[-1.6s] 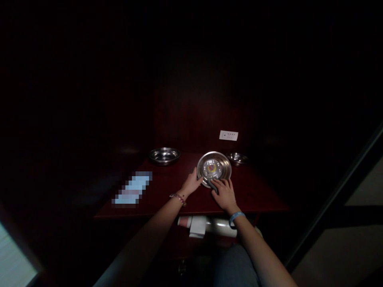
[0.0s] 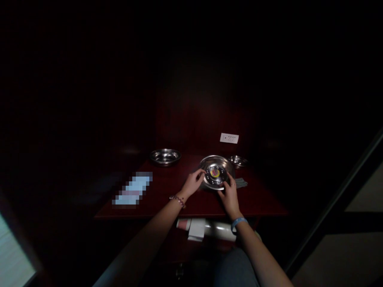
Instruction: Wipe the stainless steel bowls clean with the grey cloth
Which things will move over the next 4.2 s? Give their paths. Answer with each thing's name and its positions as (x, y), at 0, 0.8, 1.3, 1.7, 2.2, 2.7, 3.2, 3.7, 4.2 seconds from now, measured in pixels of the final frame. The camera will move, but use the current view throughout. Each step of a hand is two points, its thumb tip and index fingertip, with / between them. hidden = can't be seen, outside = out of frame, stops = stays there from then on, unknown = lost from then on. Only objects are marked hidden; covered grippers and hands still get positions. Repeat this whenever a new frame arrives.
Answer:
large stainless steel bowl: (216, 172) (215, 172) (219, 175) (220, 171) (214, 171) (208, 176) stops
grey cloth: (239, 183) (239, 183) (239, 183) (239, 183) (239, 183) (239, 183) (237, 183) (234, 182) (217, 177)
left hand: (205, 175)/(207, 174) (209, 183)/(206, 178) unknown
right hand: (219, 188)/(219, 186) (217, 186)/(223, 178) (215, 187)/(237, 172) (214, 186)/(238, 172) (215, 186)/(232, 171) (224, 182)/(226, 174) (223, 189)/(228, 181) (233, 185)/(231, 183) (213, 191)/(215, 176)

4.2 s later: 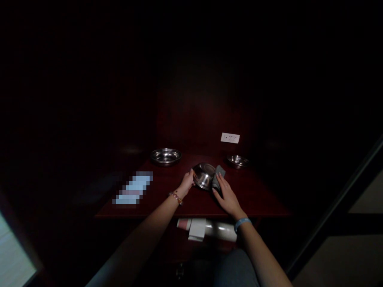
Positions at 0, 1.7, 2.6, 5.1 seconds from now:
grey cloth: (218, 177) (227, 189) (227, 184) (234, 189)
left hand: (195, 168)/(196, 176) (192, 164)/(197, 167) unknown
right hand: (214, 191)/(216, 176) (234, 180)/(224, 180) (229, 183)/(224, 181) (230, 188)/(229, 183)

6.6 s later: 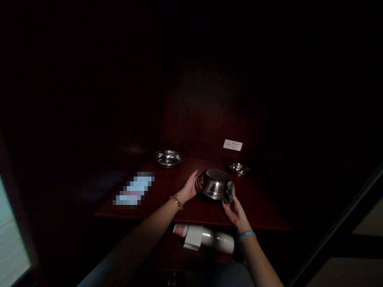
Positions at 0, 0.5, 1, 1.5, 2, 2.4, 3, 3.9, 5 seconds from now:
grey cloth: (230, 191) (223, 187) (223, 188) (229, 188) stops
left hand: (198, 171)/(205, 175) (205, 181)/(211, 178) (204, 179)/(207, 178) (205, 179)/(208, 179) (211, 179)/(214, 179) (209, 177)/(210, 179) (205, 176)/(209, 177) (205, 176)/(209, 176) (205, 172)/(209, 172)
right hand: (230, 192)/(230, 188) (225, 186)/(222, 183) (226, 188)/(223, 185) (231, 188)/(228, 184) stops

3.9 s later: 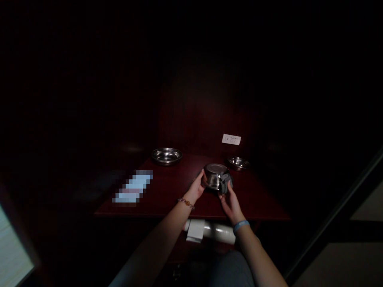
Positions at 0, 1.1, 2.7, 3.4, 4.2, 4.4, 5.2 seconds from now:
left hand: (204, 171)/(208, 171) (204, 167)/(208, 167) (204, 164)/(207, 165) (205, 167)/(209, 168) (206, 168)/(208, 170) (205, 167)/(207, 169) (212, 170)/(215, 170)

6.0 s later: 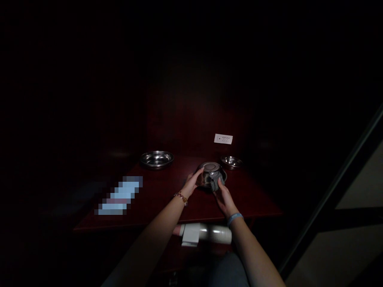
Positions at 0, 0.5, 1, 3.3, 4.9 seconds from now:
grey cloth: (215, 180) (222, 181) (223, 180) stops
right hand: (219, 179)/(214, 178) (224, 179)/(220, 175) stops

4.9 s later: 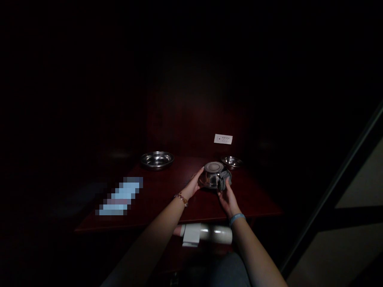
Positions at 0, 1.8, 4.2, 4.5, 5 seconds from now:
grey cloth: (226, 179) (222, 180) (217, 183) (214, 183) (223, 180)
right hand: (225, 179)/(221, 176) (224, 179)/(219, 175) (218, 181)/(215, 177) (216, 182)/(212, 179) (225, 178)/(220, 176)

